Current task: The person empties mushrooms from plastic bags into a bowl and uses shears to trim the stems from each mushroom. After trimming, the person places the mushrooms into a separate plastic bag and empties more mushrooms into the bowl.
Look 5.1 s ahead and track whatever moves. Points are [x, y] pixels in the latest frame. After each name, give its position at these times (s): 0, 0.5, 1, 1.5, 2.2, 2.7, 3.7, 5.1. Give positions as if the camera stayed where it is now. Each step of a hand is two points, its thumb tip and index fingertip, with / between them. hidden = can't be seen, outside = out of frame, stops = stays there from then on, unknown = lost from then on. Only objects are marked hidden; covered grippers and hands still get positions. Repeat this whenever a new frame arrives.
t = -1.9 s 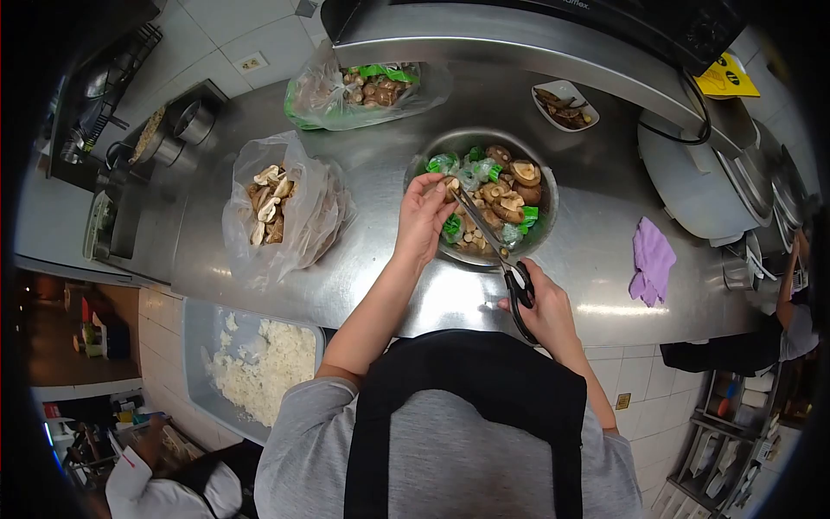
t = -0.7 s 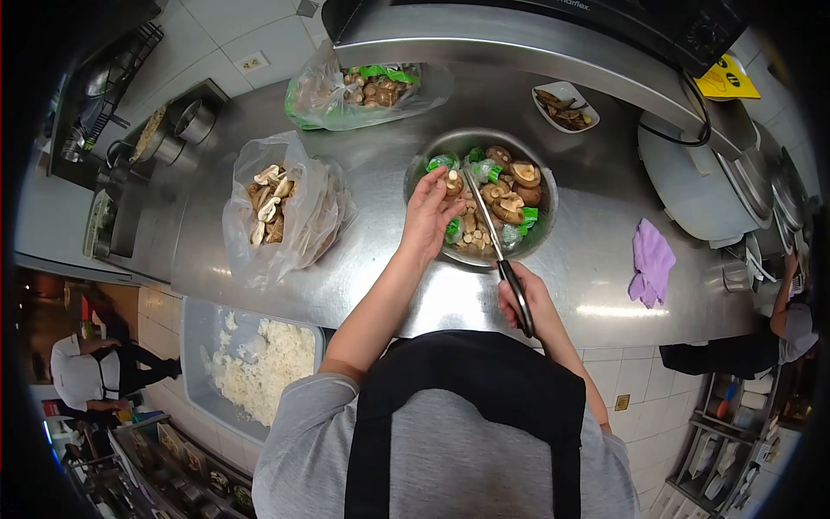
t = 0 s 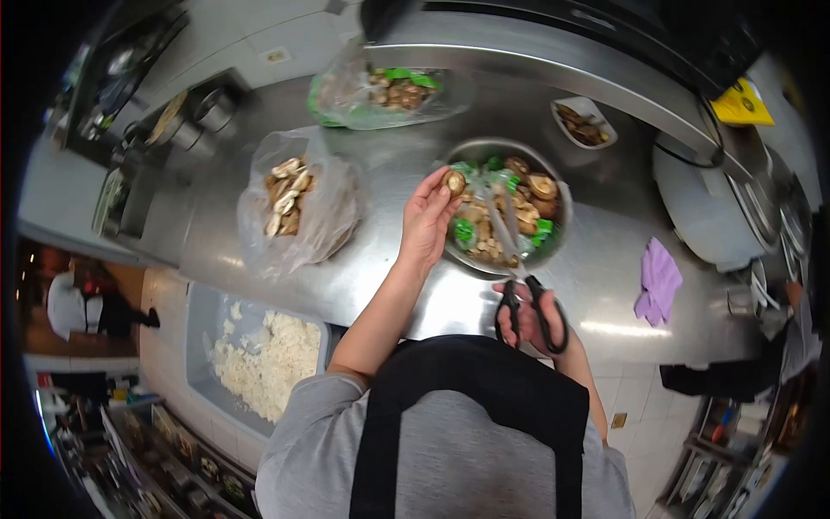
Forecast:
black-handled kitchen shears: [520, 270] [551, 264] [560, 286] [524, 264] [521, 263] [537, 255] [580, 247] [575, 275]
small shiitake mushroom: [454, 183] [274, 188] stops
brown shiitake mushroom: [525, 217] [525, 217] [498, 210] [477, 189] [481, 197] [486, 198] [477, 180] [512, 213]
left hand: [443, 185]/[443, 167] [342, 177]/[335, 157] [492, 204]/[494, 188] [463, 182]/[467, 177] [472, 190]/[478, 187] [476, 186]/[485, 188] [462, 167]/[478, 169] [525, 185]/[523, 205]
right hand: [554, 286]/[497, 287] [585, 284]/[531, 280] [557, 322]/[550, 299] [506, 312]/[547, 268] [528, 300]/[542, 266] [551, 288]/[560, 260] [592, 277]/[608, 254] [584, 309]/[600, 278]

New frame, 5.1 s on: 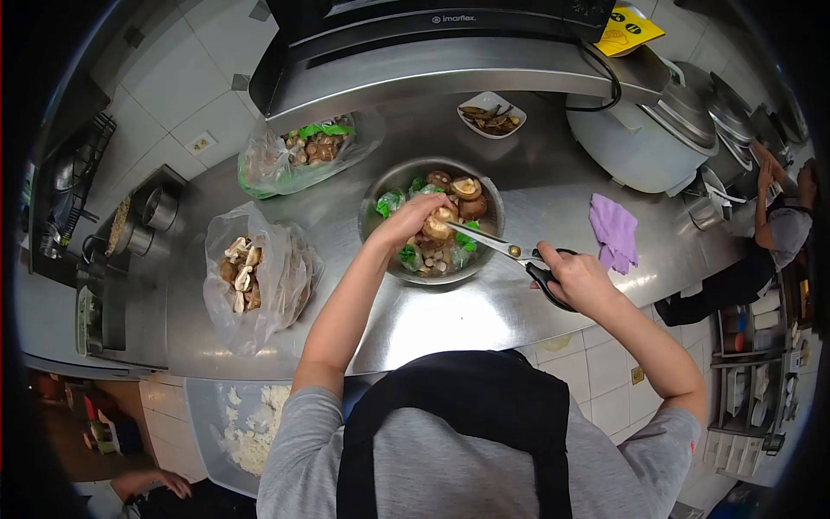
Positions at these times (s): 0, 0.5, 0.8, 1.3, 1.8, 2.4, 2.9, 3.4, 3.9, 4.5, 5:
black-handled kitchen shears: [519, 256] [478, 289] [466, 292] [465, 294] [459, 298] [483, 285] [499, 283] [507, 284] [484, 287] [503, 284] [487, 285]
brown shiitake mushroom: [440, 222] [413, 228] [417, 225] [413, 221] [418, 223] [422, 208] [435, 219] [421, 220] [424, 208] [456, 206] [454, 218]
left hand: [444, 193]/[450, 212] [414, 214]/[422, 209] [417, 216]/[418, 208] [392, 197]/[419, 200] [406, 200]/[427, 201] [395, 197]/[434, 193] [411, 193]/[443, 188] [407, 185]/[428, 197] [397, 195]/[420, 176] [432, 212]/[445, 179] [434, 222]/[434, 203]
right hand: [540, 283]/[544, 249] [487, 302]/[469, 311] [469, 315]/[465, 311] [463, 322]/[461, 306] [455, 330]/[460, 307] [466, 324]/[480, 276] [480, 329]/[487, 290] [503, 308]/[489, 292] [482, 313]/[472, 292] [494, 325]/[495, 284] [483, 326]/[486, 282]

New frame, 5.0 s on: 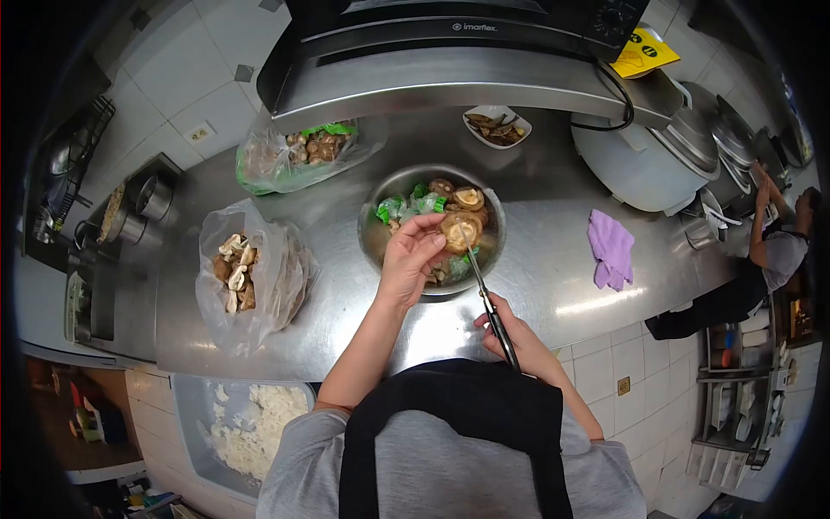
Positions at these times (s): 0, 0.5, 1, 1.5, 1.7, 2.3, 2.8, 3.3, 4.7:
black-handled kitchen shears: [486, 300] [485, 296] [484, 292] [464, 301] [468, 294] [483, 296] [507, 285] [495, 296] [487, 280]
brown shiitake mushroom: [459, 232] [458, 238] [457, 238] [420, 249] [392, 250] hidden hidden hidden hidden
brown shiitake mushroom: hidden hidden hidden hidden hidden [426, 246] [431, 240] [420, 226] [412, 230]
left hand: [439, 235]/[440, 215] [439, 243]/[438, 226] [437, 245]/[436, 230] [380, 221]/[424, 213] [352, 230]/[396, 212] [216, 255]/[214, 246] [431, 242]/[431, 226] [414, 224]/[414, 212] [397, 218]/[411, 210]
right hand: [480, 340]/[486, 296] [481, 334]/[482, 297] [477, 333]/[483, 297] [461, 331]/[465, 312] [467, 330]/[460, 312] [491, 327]/[476, 305] [501, 322]/[505, 287] [488, 334]/[499, 296] [479, 308]/[488, 276]

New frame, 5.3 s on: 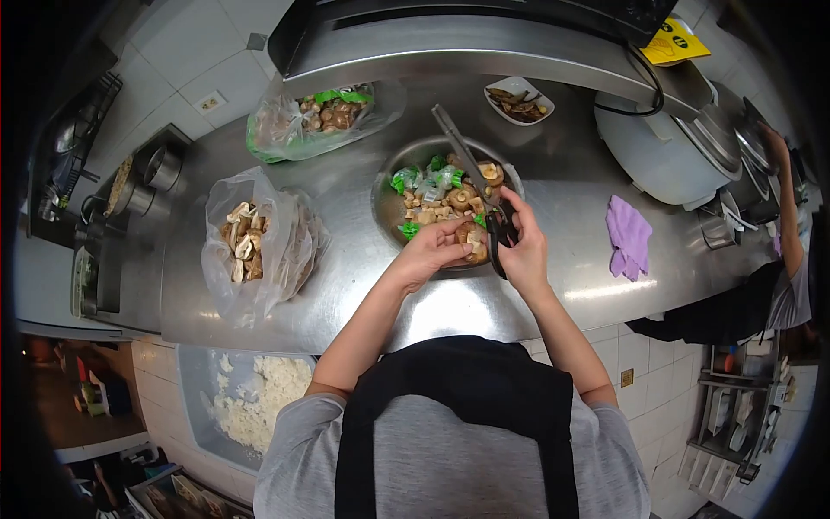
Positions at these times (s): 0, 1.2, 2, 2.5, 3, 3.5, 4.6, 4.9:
black-handled kitchen shears: [482, 192] [483, 212] [493, 276] [494, 268] [482, 283] [504, 276] [526, 262] [532, 263]
brown shiitake mushroom: [473, 243] [433, 199] [479, 200] [472, 202] [439, 223] [190, 223] hidden hidden
left hand: [471, 245]/[476, 215] [413, 206]/[413, 185] [458, 207]/[446, 186] [456, 214]/[446, 196] [404, 187]/[446, 185] [188, 212]/[184, 193] [485, 172]/[490, 155] [481, 195]/[486, 166]
right hand: [494, 233]/[503, 191] [481, 249]/[490, 216] [489, 314]/[493, 271] [489, 304]/[494, 268] [476, 315]/[483, 295] [500, 305]/[498, 283] [518, 298]/[525, 274] [520, 295]/[529, 275]

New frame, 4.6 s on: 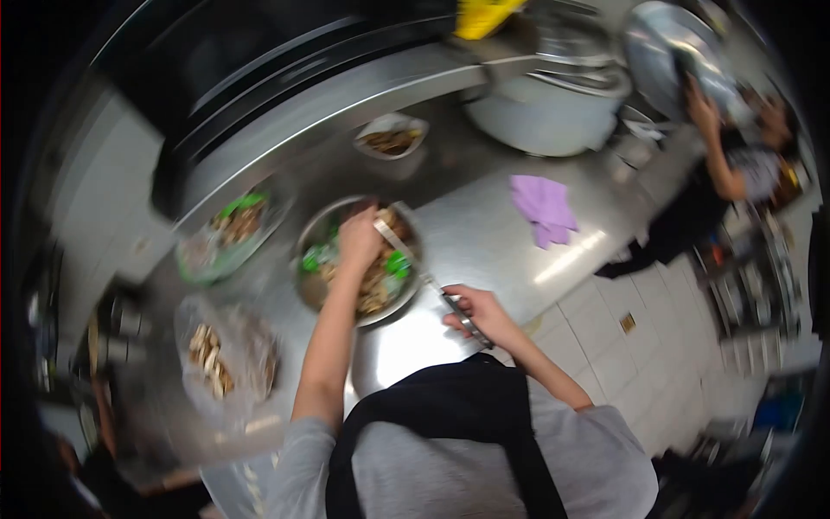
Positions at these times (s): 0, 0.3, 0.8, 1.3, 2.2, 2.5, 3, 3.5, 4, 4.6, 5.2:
black-handled kitchen shears: [436, 285] [443, 283] [400, 295] [545, 193] [494, 204] [406, 298] [401, 305] [399, 303] [399, 300] [404, 295] [418, 289]
shiitake mushroom with thick pale stem: [385, 219] [376, 237] [321, 253] [319, 260] [333, 269] [338, 268] [342, 272] [341, 275] [342, 274] [343, 272] [324, 271]
left hand: [375, 220]/[374, 203] [377, 244]/[369, 216] [297, 255]/[312, 227] [292, 255]/[322, 237] [307, 263]/[330, 241] [312, 258]/[335, 239] [319, 263]/[338, 249] [322, 268]/[335, 256] [321, 269]/[333, 254] [319, 268]/[333, 248] [309, 265]/[320, 250]
right hand: [441, 320]/[442, 295] [441, 317]/[447, 294] [404, 339]/[412, 292] [557, 209]/[519, 200] [503, 218]/[477, 220] [420, 343]/[424, 293] [416, 336]/[419, 291] [414, 331]/[415, 292] [412, 328]/[418, 292] [415, 327]/[432, 293] [429, 319]/[432, 288]

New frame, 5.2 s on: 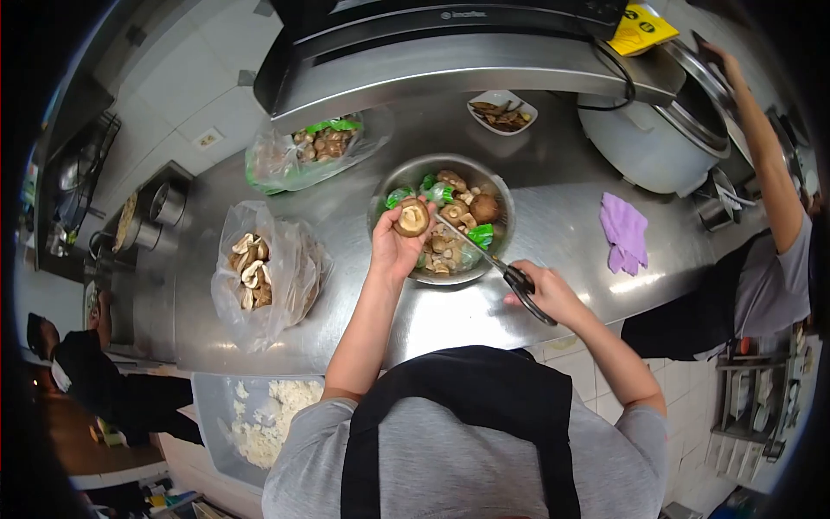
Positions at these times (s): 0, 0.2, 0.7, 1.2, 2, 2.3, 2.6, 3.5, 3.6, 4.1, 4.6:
black-handled kitchen shears: [501, 266] [493, 288] [490, 284] [488, 285] [524, 262] [599, 233] [656, 219] [541, 251] [534, 251] [514, 264] [522, 297]
shiitake mushroom with thick pale stem: [411, 217] [414, 214] [456, 225] [457, 232] [431, 239] [406, 233] [385, 241] hidden hidden hidden hidden
brown shiitake mushroom: [454, 211] [454, 211] [454, 211] [454, 211] [454, 211] [454, 211] [454, 211] [454, 211] [454, 211] [454, 211] [434, 215]
left hand: [397, 206]/[413, 195] [396, 205]/[408, 194] [446, 229]/[435, 212] [446, 237]/[437, 222] [394, 216]/[429, 210] [369, 218]/[401, 206] [349, 227]/[377, 210] [222, 256]/[209, 247] [256, 258]/[242, 250] [411, 217]/[415, 198] [437, 220]/[438, 203]
right hand: [503, 299]/[512, 270] [497, 318]/[497, 291] [492, 319]/[493, 291] [487, 319]/[488, 292] [523, 287]/[509, 275] [614, 258]/[572, 238] [670, 234]/[636, 210] [539, 272]/[525, 265] [532, 273]/[520, 265] [512, 290]/[506, 277] [518, 329]/[525, 303]

